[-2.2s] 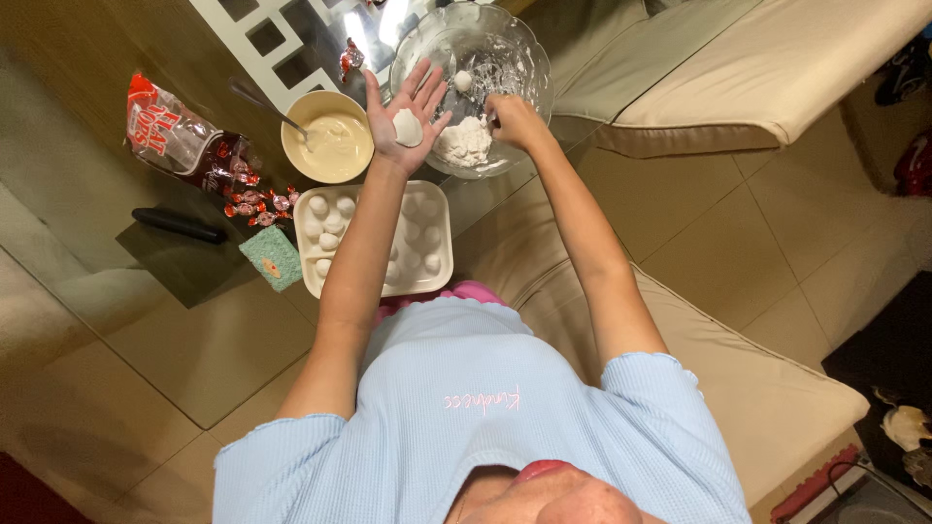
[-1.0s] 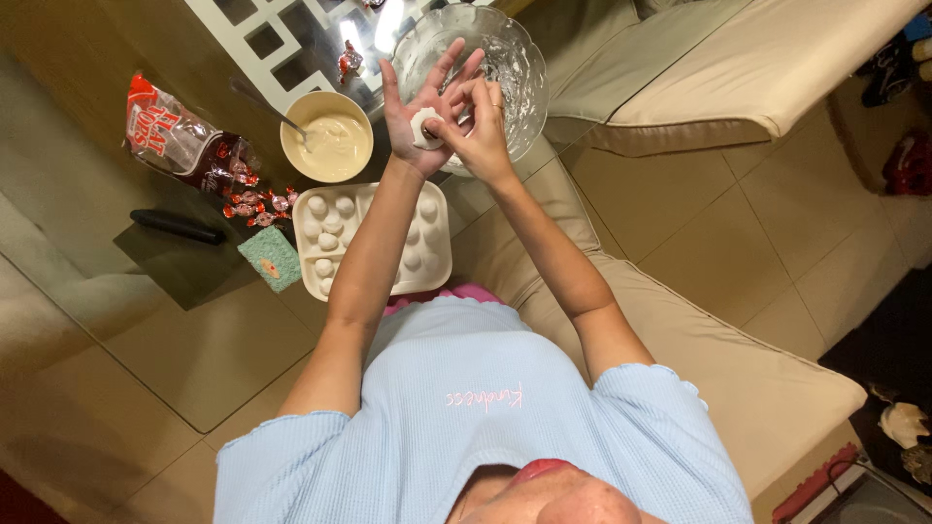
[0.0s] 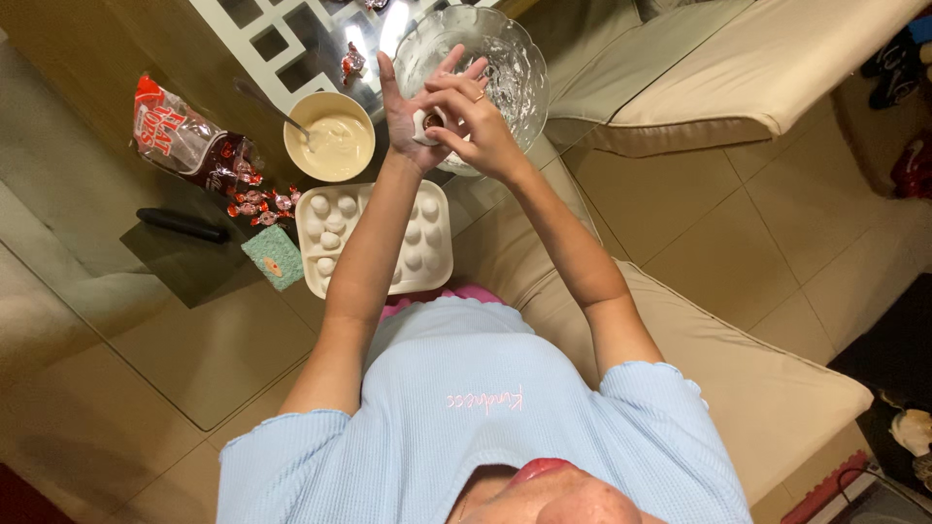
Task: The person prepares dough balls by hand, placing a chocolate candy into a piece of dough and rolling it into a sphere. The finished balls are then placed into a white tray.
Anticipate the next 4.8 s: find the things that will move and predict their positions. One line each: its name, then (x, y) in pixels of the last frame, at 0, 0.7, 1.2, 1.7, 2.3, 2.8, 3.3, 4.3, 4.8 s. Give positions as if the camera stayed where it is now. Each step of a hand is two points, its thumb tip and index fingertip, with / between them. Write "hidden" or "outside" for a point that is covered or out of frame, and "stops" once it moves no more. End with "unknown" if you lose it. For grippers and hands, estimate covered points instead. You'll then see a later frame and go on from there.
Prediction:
white dough piece: (425, 127) (439, 115) (454, 103) (458, 107) (459, 118) (462, 114) (458, 112) (467, 117) (465, 111)
brown chocolate piece: (434, 122) (445, 115) (463, 105) (458, 105) hidden hidden hidden hidden hidden
left hand: (375, 63)/(460, 46) (381, 79)/(430, 62) (468, 126)/(453, 78) (454, 120)/(446, 87) (461, 128)/(455, 98) (460, 125)/(454, 97) (453, 123)/(447, 91) (458, 123)/(457, 99) (467, 125)/(460, 95)
right hand: (429, 135)/(427, 104) (445, 114)/(439, 98) (467, 93)/(462, 82) (466, 135)/(462, 82) (461, 122)/(461, 100) (475, 111)/(466, 98) (474, 115)/(466, 98) (488, 114)/(479, 103) (474, 109)/(475, 103)

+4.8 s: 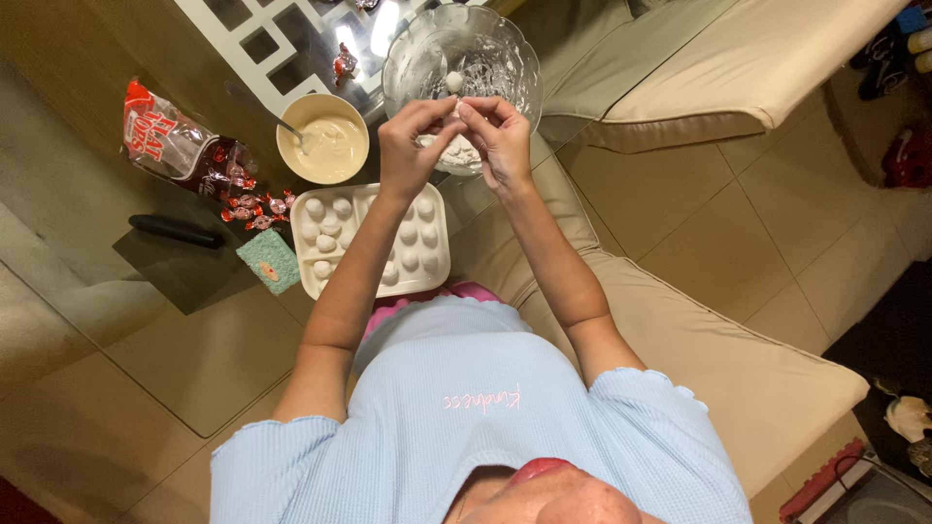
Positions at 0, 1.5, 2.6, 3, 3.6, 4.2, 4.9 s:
left hand: (461, 125)/(453, 95) (426, 97)/(437, 75) (446, 108)/(450, 103) (444, 100)/(448, 111) (437, 104)/(463, 96) (435, 98)/(462, 95) (412, 86)/(478, 105)
right hand: (468, 109)/(468, 103) (469, 109)/(464, 86) (480, 103)/(477, 83) (459, 114)/(464, 77) (453, 122)/(455, 87) (444, 125)/(452, 88) (445, 133)/(457, 96)

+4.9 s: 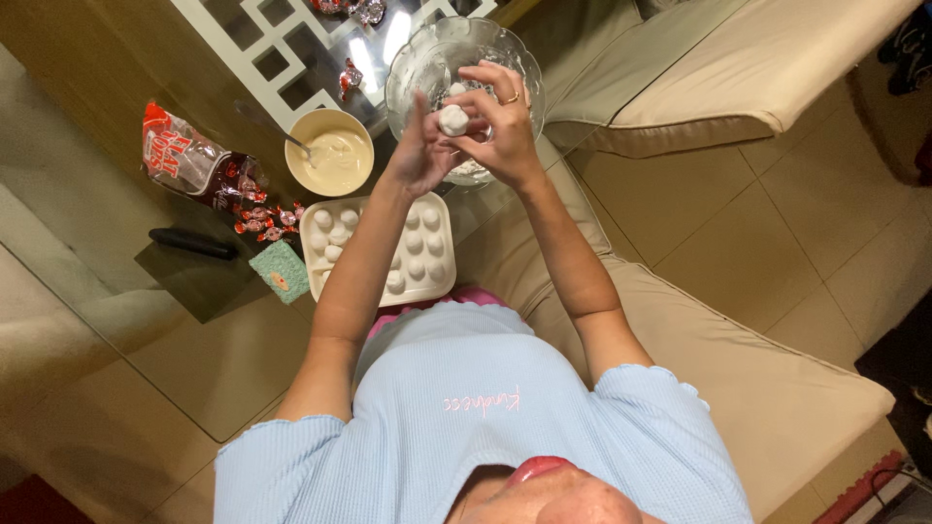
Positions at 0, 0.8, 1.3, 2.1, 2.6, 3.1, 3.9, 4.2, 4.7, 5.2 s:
white dough piece: (453, 121) hidden hidden hidden hidden (437, 135) (469, 91) (482, 94) (478, 95) (474, 95)
left hand: (410, 95)/(476, 111) (463, 131)/(442, 68) (467, 107)/(463, 78) (399, 88)/(422, 43) (401, 87)/(441, 57) (374, 69)/(476, 53) (366, 80)/(433, 60) (326, 112)/(373, 93) (299, 132)/(343, 114) (380, 161)/(400, 166)
right hand: (442, 139)/(453, 103) (400, 149)/(392, 73) (404, 164)/(396, 100) (399, 128)/(394, 62) (415, 71)/(399, 55) (443, 112)/(431, 84) (473, 94)/(467, 76) (476, 102)/(476, 79) (481, 100)/(464, 71) (487, 119)/(484, 103)

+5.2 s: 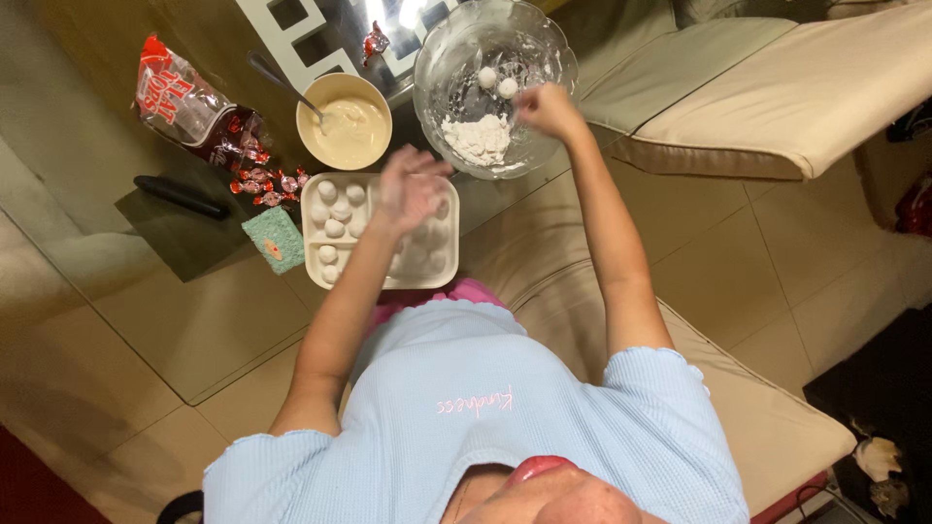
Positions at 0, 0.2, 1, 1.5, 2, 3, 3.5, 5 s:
red and silver candy wrapper: hidden hidden hidden hidden hidden hidden (422, 123) (458, 89)
left hand: (407, 146)/(427, 154) (455, 175)/(455, 191) (472, 166)/(487, 169) (470, 164)/(488, 170) (308, 176)/(309, 171) (312, 166)/(300, 167) (397, 120)/(397, 120) (442, 83)/(441, 91)
right hand: (519, 117)/(518, 98) (504, 156)/(503, 114) (503, 146)/(503, 144) (508, 143)/(505, 140) (498, 137)/(499, 132) (542, 112)/(543, 107) (459, 130)/(446, 123) (516, 102)/(509, 90)

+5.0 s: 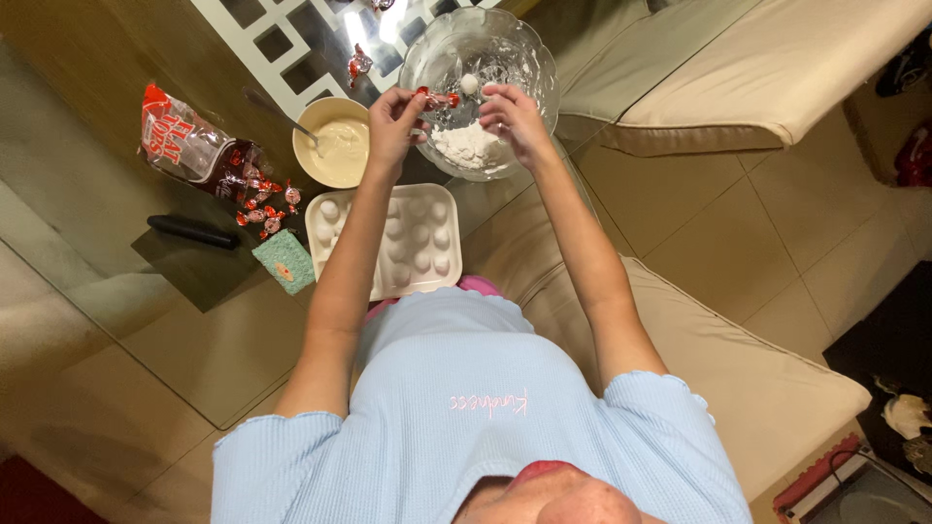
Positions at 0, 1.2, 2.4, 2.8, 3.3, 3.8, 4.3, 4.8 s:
red and silver candy wrapper: (437, 99) (467, 89) (470, 88) (391, 84) hidden hidden hidden hidden
red and silver candy wrapper: hidden hidden hidden hidden hidden hidden (303, 174) (443, 119)
left hand: (420, 95)/(421, 103) (468, 98)/(454, 77) (458, 99)/(456, 84) (408, 81)/(400, 68) (293, 86)/(280, 73) (284, 213)/(270, 195) (309, 176)/(300, 172) (434, 129)/(431, 118)
right hand: (496, 103)/(487, 92) (475, 102)/(486, 84) (474, 98)/(478, 90) (472, 100)/(480, 101) (489, 118)/(492, 106) (502, 121)/(502, 112) (454, 146)/(448, 132) (456, 108)/(451, 107)

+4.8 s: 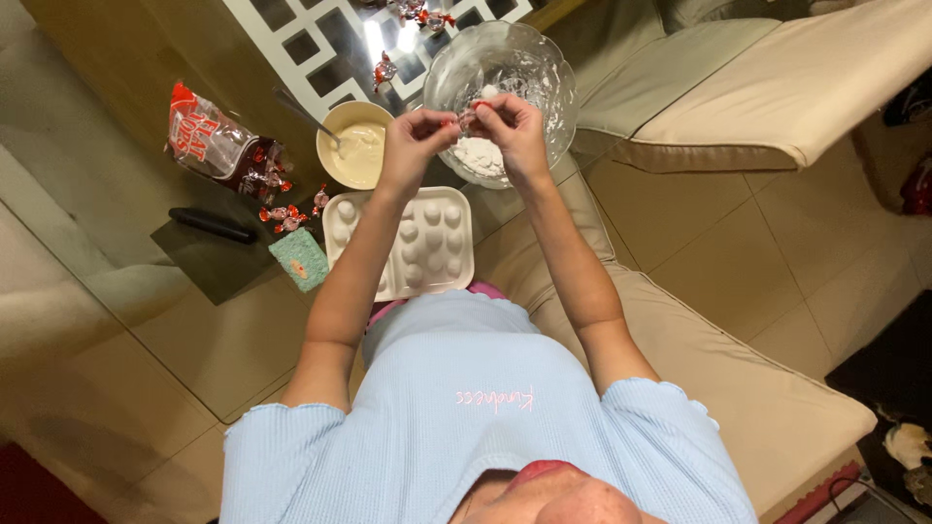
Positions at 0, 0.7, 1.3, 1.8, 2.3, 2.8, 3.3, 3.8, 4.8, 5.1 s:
red and silver candy wrapper: (466, 119) (484, 103) (498, 107) (492, 108) (492, 128) (405, 48) hidden hidden hidden hidden
red and silver wrapped candy: hidden hidden hidden hidden hidden hidden (317, 209) (362, 188) (471, 137) (512, 110)
left hand: (457, 129)/(454, 118) (480, 116)/(476, 93) (486, 116)/(486, 108) (478, 105)/(480, 97) (478, 115)/(479, 111) (392, 51)/(393, 38) (248, 156)/(243, 150) (329, 193)/(315, 189) (478, 137)/(467, 127) (490, 112)/(487, 102)
right hand: (480, 110)/(474, 108) (505, 104)/(508, 103) (498, 115)/(514, 95) (505, 115)/(509, 97) (506, 125)/(500, 116) (518, 116)/(517, 89) (541, 140)/(541, 124) (535, 141)/(535, 127) (481, 133)/(480, 127) (529, 108)/(529, 99)

